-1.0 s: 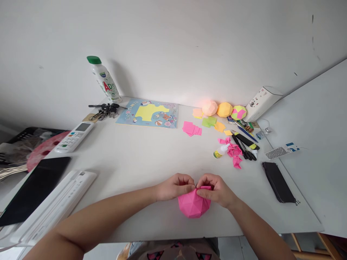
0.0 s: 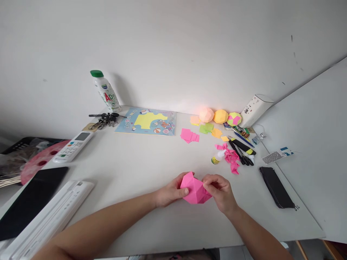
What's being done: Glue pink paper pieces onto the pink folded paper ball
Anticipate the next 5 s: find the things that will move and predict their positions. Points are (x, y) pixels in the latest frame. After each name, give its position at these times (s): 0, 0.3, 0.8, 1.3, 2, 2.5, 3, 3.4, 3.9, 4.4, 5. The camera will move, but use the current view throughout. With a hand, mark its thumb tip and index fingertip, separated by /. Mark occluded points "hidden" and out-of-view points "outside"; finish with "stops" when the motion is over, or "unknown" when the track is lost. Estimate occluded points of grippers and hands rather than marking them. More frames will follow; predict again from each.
pink folded paper ball: (195, 189) (195, 187) (195, 187) (197, 199) (195, 206) (194, 203) (196, 200) (195, 199) (193, 201) (193, 203) (193, 204)
small glue bottle with yellow label: (217, 157) (217, 157) (217, 157) (217, 157) (217, 157) (217, 157) (217, 157) (220, 156) (224, 156) (211, 176) (206, 178)
left hand: (189, 188)/(197, 176) (190, 189)/(194, 175) (190, 189)/(194, 177) (191, 198)/(193, 171) (195, 203)/(187, 203) (196, 201)/(192, 203) (193, 196)/(189, 198) (189, 191)/(189, 192) (188, 191)/(187, 195) (188, 195)/(187, 195) (189, 198)/(188, 198)
right hand: (206, 184)/(207, 186) (200, 189)/(201, 181) (202, 186)/(199, 181) (201, 188)/(196, 183) (203, 193)/(200, 191) (202, 200)/(199, 196) (207, 181)/(205, 180) (214, 159)/(221, 150) (218, 163)/(224, 149) (204, 177)/(209, 164) (197, 180)/(200, 170)

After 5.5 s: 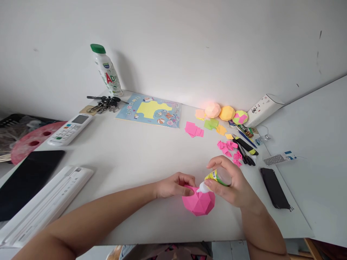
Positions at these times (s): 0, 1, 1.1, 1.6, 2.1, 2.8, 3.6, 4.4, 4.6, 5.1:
small glue bottle with yellow label: (215, 179) (214, 180) (213, 179) (214, 179) (214, 177) (211, 174) (207, 170) (205, 171) (206, 170) (222, 138)
right hand: (206, 179)/(209, 170) (206, 182)/(209, 172) (206, 181)/(209, 172) (205, 181)/(209, 174) (206, 180)/(212, 171) (207, 176)/(210, 167) (204, 168)/(204, 162) (202, 168)/(200, 163) (203, 166)/(202, 163) (225, 141)/(219, 140)

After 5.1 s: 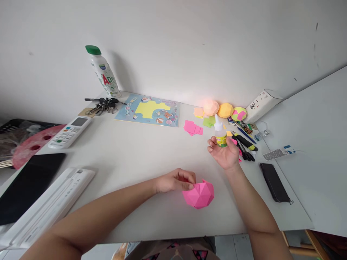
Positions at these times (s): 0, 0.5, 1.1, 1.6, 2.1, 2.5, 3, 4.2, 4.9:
pink folded paper ball: (199, 195) (196, 195) (197, 206) (197, 211) stops
small glue bottle with yellow label: (221, 135) (215, 151) stops
left hand: (193, 188)/(191, 191) (192, 191)/(188, 191) (193, 201)/(189, 199) (192, 205)/(190, 203) stops
right hand: (223, 137)/(217, 137) (207, 155)/(216, 148) (201, 195)/(201, 197) (202, 207)/(201, 203) (203, 206)/(198, 199) (201, 209)/(197, 200) (201, 204)/(200, 203) (202, 201)/(195, 202) (202, 201)/(197, 205)

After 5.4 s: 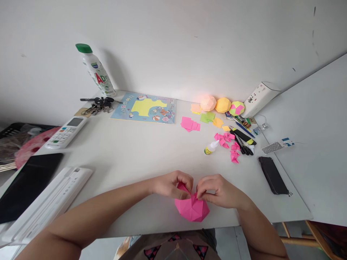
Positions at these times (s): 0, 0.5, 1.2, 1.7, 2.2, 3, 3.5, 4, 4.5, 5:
left hand: (188, 199)/(184, 198) (188, 197)/(185, 197) (188, 195)/(184, 195) (187, 197)/(185, 196) (188, 196)/(185, 195) (192, 198)/(187, 197) (191, 197)/(188, 197) (192, 197)/(188, 197) (192, 198)/(189, 198) (194, 200)/(192, 199)
right hand: (199, 197)/(198, 202) (199, 197)/(200, 202) (200, 198)/(200, 202) (197, 197)/(198, 199) (199, 200)/(202, 202) (198, 196)/(195, 186) (196, 195)/(198, 192) stops

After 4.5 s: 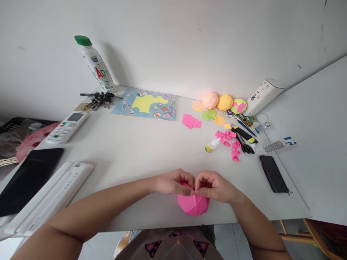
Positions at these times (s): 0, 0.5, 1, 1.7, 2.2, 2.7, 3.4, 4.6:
pink folded paper ball: (194, 201) (195, 203) (196, 201) (195, 169) (194, 167) (195, 167) (199, 164) (192, 164)
left hand: (193, 195)/(190, 195) (195, 197)/(193, 196) (194, 187)/(192, 187) (188, 158)/(201, 161) (186, 157)/(199, 160) (186, 156)/(200, 159) (187, 160)/(196, 152) (184, 155)/(194, 152)
right hand: (196, 192)/(199, 191) (195, 192)/(197, 188) (196, 188)/(201, 184) (203, 174)/(203, 163) (197, 179)/(194, 174) (201, 173)/(200, 176) (211, 161)/(210, 172) (201, 177)/(198, 174)

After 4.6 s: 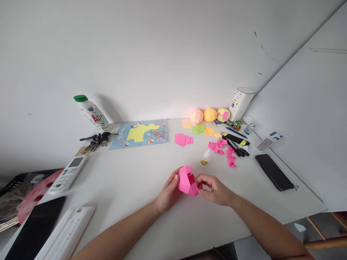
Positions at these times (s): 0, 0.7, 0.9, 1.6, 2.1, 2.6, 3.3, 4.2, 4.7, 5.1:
pink folded paper ball: (188, 181) (190, 183) (194, 185) (197, 188) (197, 187) (195, 185) (198, 190) (197, 193) (195, 179) (198, 178)
left hand: (177, 174)/(188, 168) (184, 187)/(186, 170) (180, 181)/(185, 177) (178, 173)/(178, 184) (175, 168)/(173, 172) (180, 174)/(184, 173) (186, 188)/(192, 187) (179, 174)/(194, 188) (185, 184)/(196, 176) (189, 188)/(188, 168)
right hand: (199, 192)/(194, 190) (203, 179)/(198, 186) (206, 175)/(201, 183) (215, 171)/(204, 174) (205, 184)/(198, 179) (197, 200)/(196, 191) (203, 178)/(203, 182) (204, 177)/(206, 182) (206, 166)/(205, 172) (206, 165)/(198, 169)

